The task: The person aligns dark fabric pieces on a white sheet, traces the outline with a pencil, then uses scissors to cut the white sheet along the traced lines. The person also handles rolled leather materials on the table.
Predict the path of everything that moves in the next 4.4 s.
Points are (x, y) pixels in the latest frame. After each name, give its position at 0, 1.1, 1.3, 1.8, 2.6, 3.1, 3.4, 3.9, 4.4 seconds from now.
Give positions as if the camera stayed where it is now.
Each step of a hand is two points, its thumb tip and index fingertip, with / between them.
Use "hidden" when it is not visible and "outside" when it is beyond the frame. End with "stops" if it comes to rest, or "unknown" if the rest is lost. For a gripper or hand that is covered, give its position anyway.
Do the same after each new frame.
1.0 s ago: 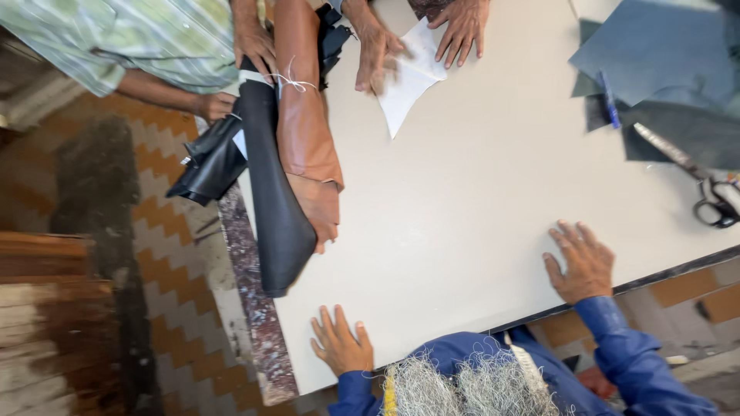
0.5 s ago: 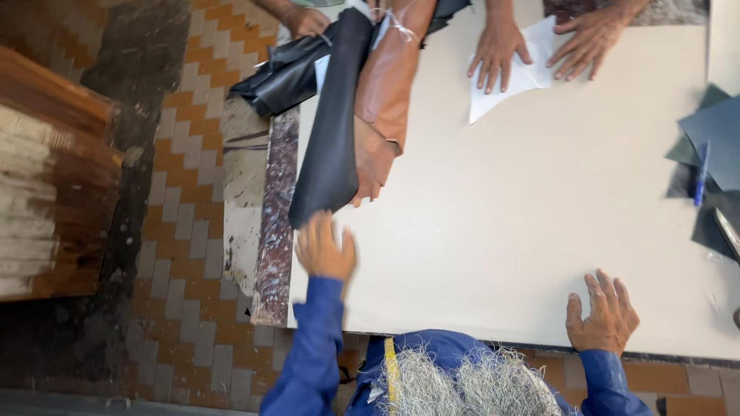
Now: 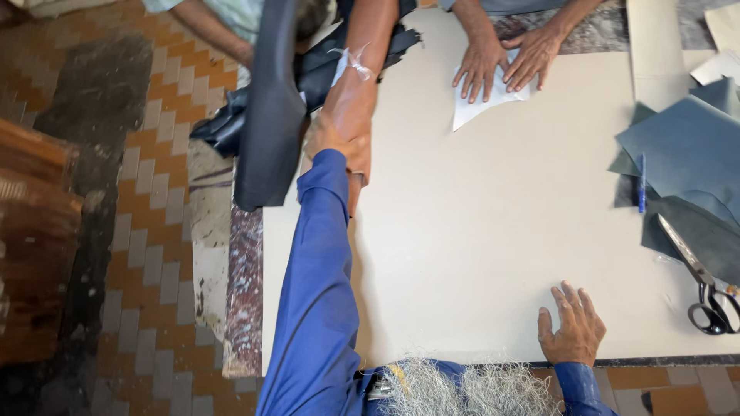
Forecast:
brown leather roll: (354, 90) (411, 246) stops
long thin black leather roll: (273, 81) (273, 81) (273, 81) (297, 189) (349, 217) stops
left hand: (362, 138)/(324, 107) (368, 324)/(366, 320) (361, 325)/(359, 323) (279, 274)/(251, 260) (311, 307)/(288, 278) (307, 312)/(288, 282) (306, 311)/(288, 282) (308, 311)/(288, 283) (301, 310)/(289, 285)

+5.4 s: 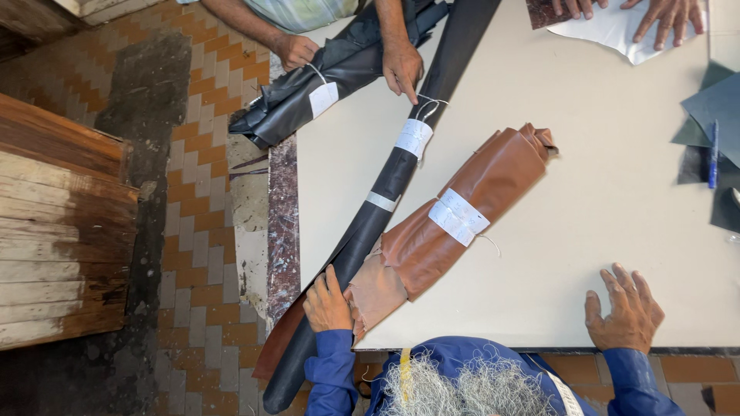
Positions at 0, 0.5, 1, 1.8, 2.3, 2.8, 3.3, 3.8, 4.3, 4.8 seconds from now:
black smartphone: hidden hidden hidden hidden hidden hidden hidden outside (632, 363) (451, 287)
left hand: (337, 289)/(327, 266) (344, 292)/(327, 268) (390, 382)/(397, 383) outside outside/(642, 401) outside outside/(595, 403) (628, 408)/(599, 397) (597, 322)/(660, 350) (417, 272)/(470, 264)
right hand: (591, 293)/(604, 272) (594, 297)/(608, 274) (526, 383)/(521, 373) outside/(578, 408) outside outside outside/(615, 415) outside/(659, 411) (677, 334)/(670, 315) (516, 294)/(508, 285)

